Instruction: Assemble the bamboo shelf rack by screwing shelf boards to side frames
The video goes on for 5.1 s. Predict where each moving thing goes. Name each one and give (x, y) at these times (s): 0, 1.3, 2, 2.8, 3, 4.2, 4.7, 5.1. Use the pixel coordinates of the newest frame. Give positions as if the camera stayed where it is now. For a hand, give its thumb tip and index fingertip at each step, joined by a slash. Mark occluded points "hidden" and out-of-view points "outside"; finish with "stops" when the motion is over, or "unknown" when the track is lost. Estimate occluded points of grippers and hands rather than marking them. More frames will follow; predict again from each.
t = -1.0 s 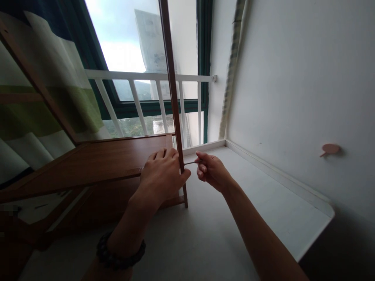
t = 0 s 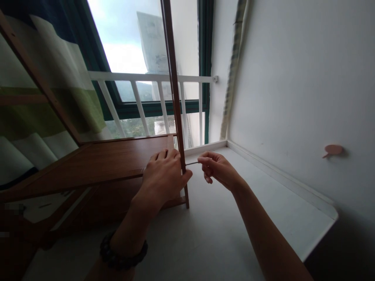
right hand: (202, 160)/(203, 166) (203, 160)/(203, 162) (209, 164)/(202, 156) (205, 164)/(198, 160) (206, 164)/(199, 160) (200, 169)/(198, 166) (201, 167)/(197, 167) (197, 165)/(195, 167)

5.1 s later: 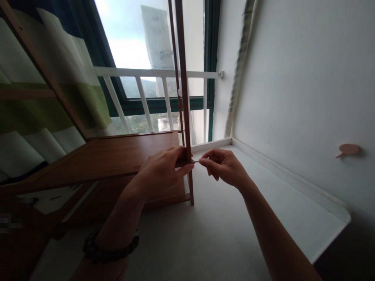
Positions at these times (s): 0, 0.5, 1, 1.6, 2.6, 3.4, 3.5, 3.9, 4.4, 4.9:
left hand: (195, 166)/(192, 159) (198, 162)/(194, 156) (198, 160)/(194, 156) (199, 163)/(195, 157) (185, 166)/(189, 161) (196, 165)/(189, 164) stops
right hand: (203, 162)/(201, 164) (208, 154)/(214, 173) (210, 165)/(205, 167) (210, 158)/(206, 166) (211, 159)/(207, 159) (210, 151)/(209, 161) (211, 150)/(209, 156) (209, 152)/(208, 151) (211, 156)/(206, 160) (209, 158)/(208, 167)

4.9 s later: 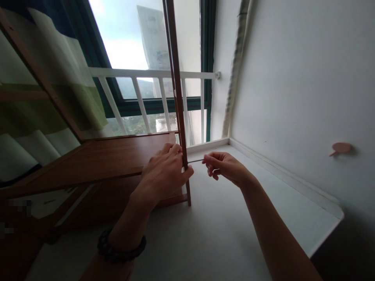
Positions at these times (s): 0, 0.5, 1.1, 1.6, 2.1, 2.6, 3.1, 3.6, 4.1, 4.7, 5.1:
right hand: (205, 159)/(204, 168) (206, 158)/(205, 157) (210, 160)/(202, 159) (206, 152)/(204, 158) (208, 156)/(204, 159) (207, 159)/(204, 159) (209, 157)/(202, 156) (210, 162)/(201, 156) (206, 150)/(205, 158) (205, 153)/(204, 151) (207, 157)/(203, 155)

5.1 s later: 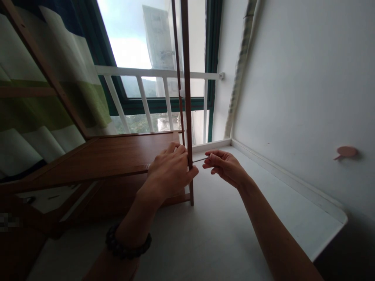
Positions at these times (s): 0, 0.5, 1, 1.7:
right hand: (212, 157)/(207, 156) (210, 160)/(210, 171) (211, 156)/(207, 155) (210, 151)/(206, 154)

